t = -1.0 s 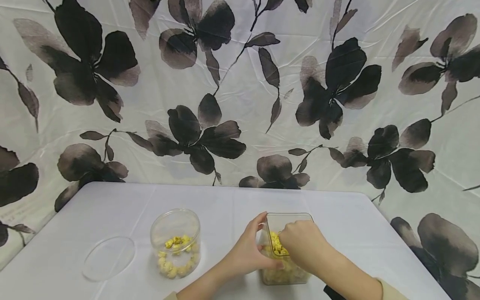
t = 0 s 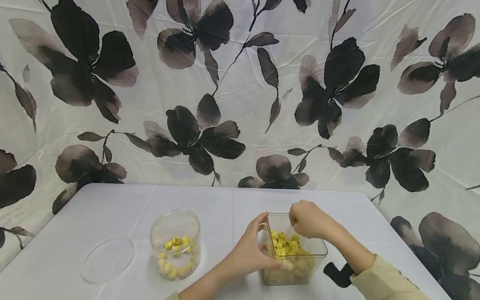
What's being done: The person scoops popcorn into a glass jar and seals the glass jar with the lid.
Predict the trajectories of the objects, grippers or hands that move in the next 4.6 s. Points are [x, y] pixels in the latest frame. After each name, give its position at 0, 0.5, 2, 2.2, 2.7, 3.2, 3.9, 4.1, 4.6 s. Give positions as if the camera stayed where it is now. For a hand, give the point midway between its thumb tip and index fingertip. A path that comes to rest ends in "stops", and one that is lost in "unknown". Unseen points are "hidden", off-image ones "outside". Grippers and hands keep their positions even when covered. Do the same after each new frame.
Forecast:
right hand: [291, 223] [297, 224] [302, 223] [302, 223] [301, 224] [301, 227] [299, 227] stops

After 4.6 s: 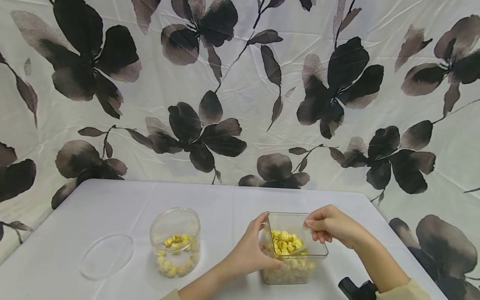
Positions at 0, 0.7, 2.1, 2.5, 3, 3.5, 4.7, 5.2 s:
right hand: [298, 224] [298, 223] [306, 232] [309, 231] [310, 230] [309, 231] [310, 226] [315, 224]

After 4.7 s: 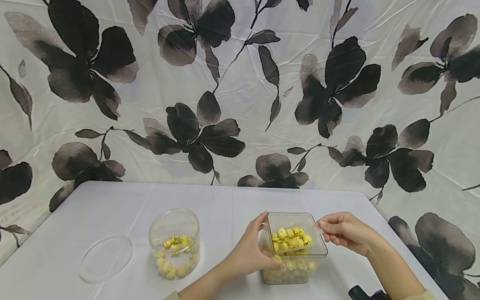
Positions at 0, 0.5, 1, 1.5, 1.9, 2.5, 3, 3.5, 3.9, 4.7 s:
translucent plastic scoop: [297, 237] [298, 233] [300, 230] [302, 226] [302, 224] [302, 219] [298, 212] [292, 206] [280, 202] [251, 202]
left hand: [269, 233] [269, 233] [269, 233] [269, 233] [268, 233] [266, 232] [255, 227] [239, 219] [215, 210] [158, 213]
right hand: [309, 226] [314, 223] [317, 222] [318, 220] [318, 218] [319, 215] [317, 208] [311, 203] [299, 199] [272, 196]

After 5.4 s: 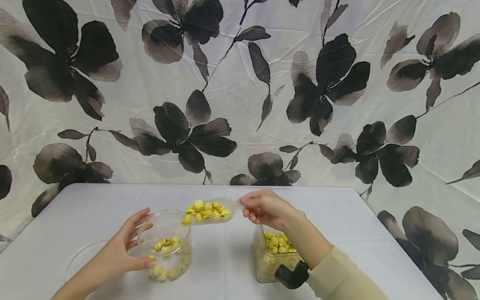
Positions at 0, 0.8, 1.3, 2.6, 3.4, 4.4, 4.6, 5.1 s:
translucent plastic scoop: [211, 212] [186, 223] [178, 230] [210, 209] [234, 199] [285, 194] [293, 194] [303, 204]
left hand: [148, 230] [153, 234] [153, 234] [151, 237] [134, 217] [174, 204] [188, 207] [231, 222]
right hand: [232, 203] [202, 206] [188, 211] [232, 201] [257, 193] [305, 191] [312, 191] [319, 192]

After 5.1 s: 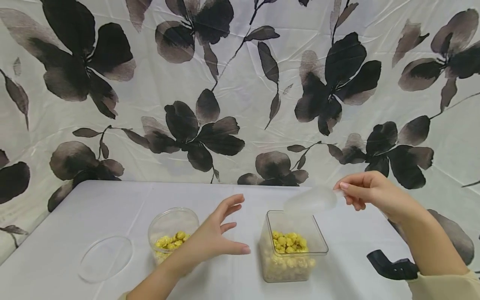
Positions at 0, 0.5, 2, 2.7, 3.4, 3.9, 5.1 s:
translucent plastic scoop: [312, 202] [307, 223] [298, 233] [297, 233] [295, 234] [294, 235] [293, 239]
left hand: [240, 219] [264, 232] [269, 231] stops
right hand: [328, 190] [309, 209] [296, 219] [296, 218] [294, 220] [294, 222] [295, 229]

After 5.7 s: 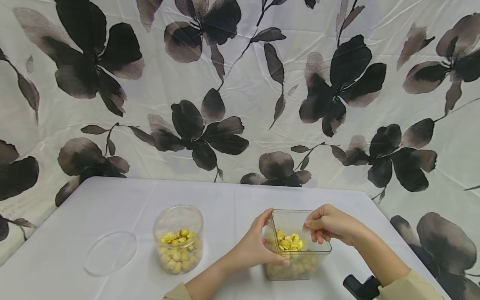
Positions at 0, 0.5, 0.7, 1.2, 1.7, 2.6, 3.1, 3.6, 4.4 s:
right hand: [298, 227] [302, 223] [302, 223] [305, 224] [304, 227] [311, 229] [311, 229] [312, 226] [313, 225]

